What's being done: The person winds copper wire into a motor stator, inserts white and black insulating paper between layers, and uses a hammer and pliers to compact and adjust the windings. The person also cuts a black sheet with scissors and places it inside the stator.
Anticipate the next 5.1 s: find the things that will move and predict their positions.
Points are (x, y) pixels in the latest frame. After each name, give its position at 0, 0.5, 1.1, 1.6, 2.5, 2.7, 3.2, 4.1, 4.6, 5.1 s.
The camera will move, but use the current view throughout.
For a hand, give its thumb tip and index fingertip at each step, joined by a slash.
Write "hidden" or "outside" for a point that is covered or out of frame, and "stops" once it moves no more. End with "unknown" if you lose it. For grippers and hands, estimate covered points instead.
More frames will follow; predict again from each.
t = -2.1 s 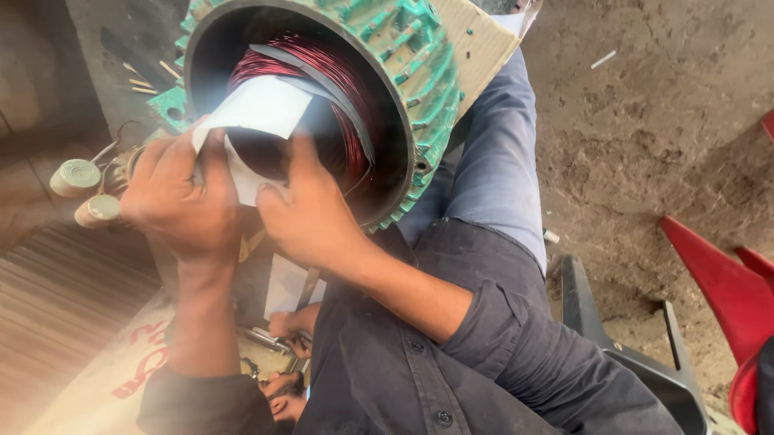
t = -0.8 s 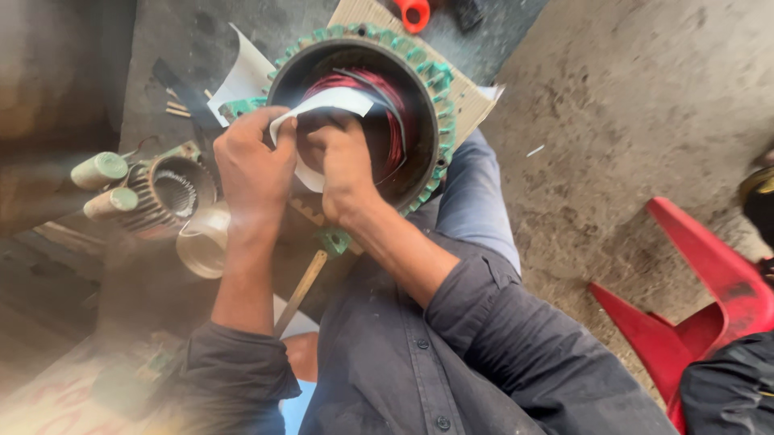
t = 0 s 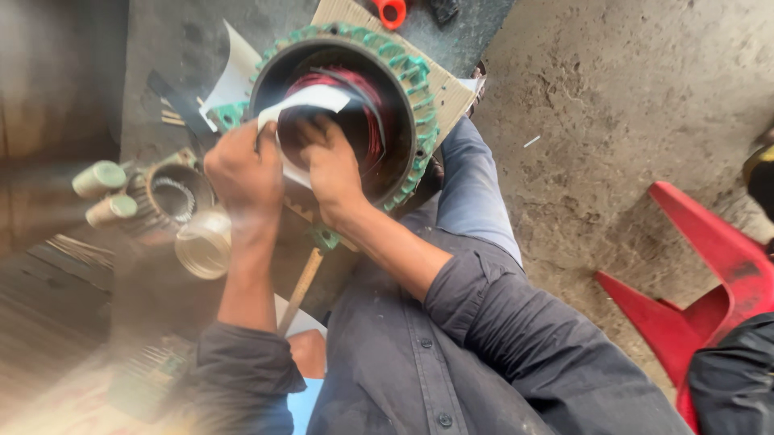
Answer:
white insulating paper sheet: (300, 103) (288, 116) (153, 195) (226, 93) (221, 118) stops
left hand: (270, 122)/(265, 120) (277, 110)/(279, 93) (150, 200)/(115, 194) (207, 121)/(174, 112) (288, 126)/(276, 109) (292, 129)/(279, 110) (288, 124)/(262, 102) (310, 118)/(281, 98) (293, 111)/(280, 98) (305, 122)/(281, 103)
right hand: (303, 151)/(310, 111) (295, 173)/(303, 119) (288, 179)/(283, 148) (294, 113)/(261, 101) (301, 94)/(254, 81) (307, 91)/(262, 82) (306, 82)/(278, 78) (311, 81)/(285, 81) (312, 91)/(284, 88) (304, 97)/(265, 91)

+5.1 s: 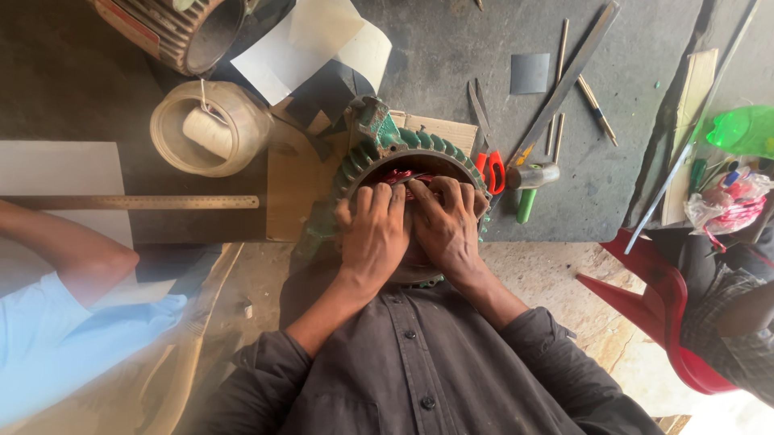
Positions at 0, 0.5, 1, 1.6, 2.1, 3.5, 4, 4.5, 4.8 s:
orange-handled scissors: (486, 145) (486, 139) (524, 143) (484, 267) (488, 209) (470, 213) (443, 149) (442, 216) (458, 153)
left hand: (397, 214)/(400, 187) (399, 195)/(399, 195) (401, 213)/(400, 189) (429, 232)/(442, 232) (451, 212)/(475, 212) (444, 213)/(466, 210) (401, 235)/(401, 224) (393, 216)/(383, 194) (391, 212)/(385, 194)
right hand: (416, 208)/(411, 182) (473, 143)/(516, 107) (511, 152)/(513, 134) (505, 321)/(475, 253) (508, 248)/(467, 203) (490, 247)/(459, 214) (447, 164)/(430, 156) (461, 234)/(444, 211) (451, 168)/(458, 161)

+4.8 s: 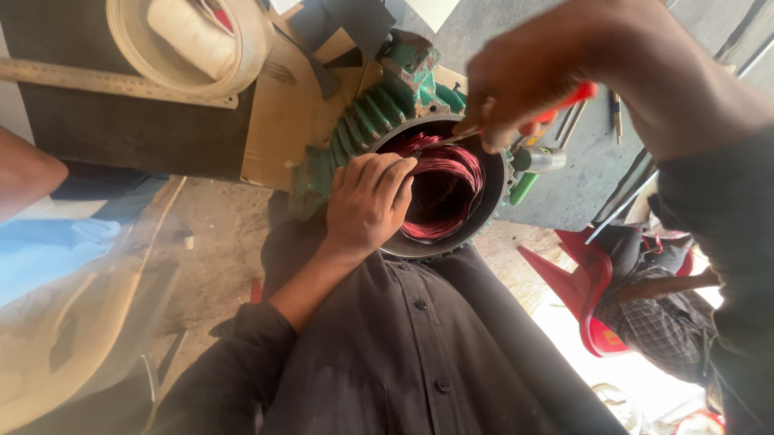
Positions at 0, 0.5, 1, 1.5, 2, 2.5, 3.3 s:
orange-handled scissors: (496, 126) (450, 195) (468, 185) (458, 208) (483, 191) (511, 102) (472, 202)
right hand: (494, 144)/(498, 136) (471, 220)/(458, 187) (505, 207)/(490, 194) (474, 236)/(485, 235) (524, 215)/(547, 235) (536, 164)/(523, 164) (497, 233)/(481, 196)

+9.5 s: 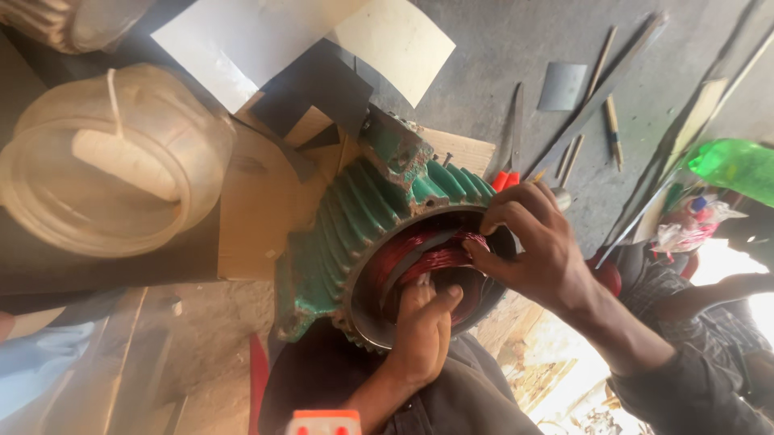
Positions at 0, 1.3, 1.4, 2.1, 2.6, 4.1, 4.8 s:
left hand: (452, 290)/(446, 266) (439, 289)/(429, 283) (435, 287)/(427, 287) (430, 289)/(424, 290) (435, 284)/(426, 282) (446, 312)/(424, 250) (417, 299)/(407, 250)
right hand: (468, 246)/(489, 229) (463, 231)/(467, 205) (476, 224)/(480, 204) (455, 245)/(473, 197) (456, 242)/(469, 200) (450, 250)/(473, 195) (442, 245)/(470, 206)

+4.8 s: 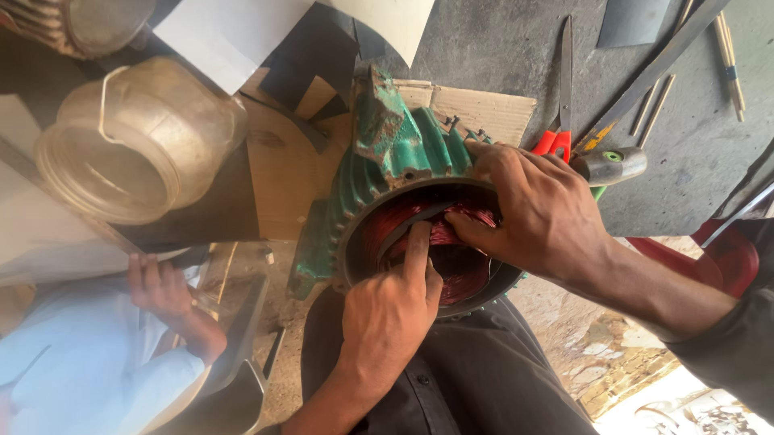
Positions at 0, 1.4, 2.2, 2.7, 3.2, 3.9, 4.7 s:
orange-handled scissors: (561, 116) (561, 116) (563, 109) (679, 111) (629, 297) (609, 299) (624, 299)
left hand: (431, 270)/(419, 220) (467, 305)/(451, 251) (474, 303)/(464, 265) (554, 306)/(543, 259) (533, 291)/(508, 236) (559, 302)/(523, 229) (548, 284)/(546, 240)
right hand: (455, 216)/(486, 173) (464, 180)/(460, 128) (543, 141)/(590, 119) (637, 152)/(662, 134) (675, 358)/(653, 289) (631, 348)/(618, 277) (656, 344)/(636, 279)

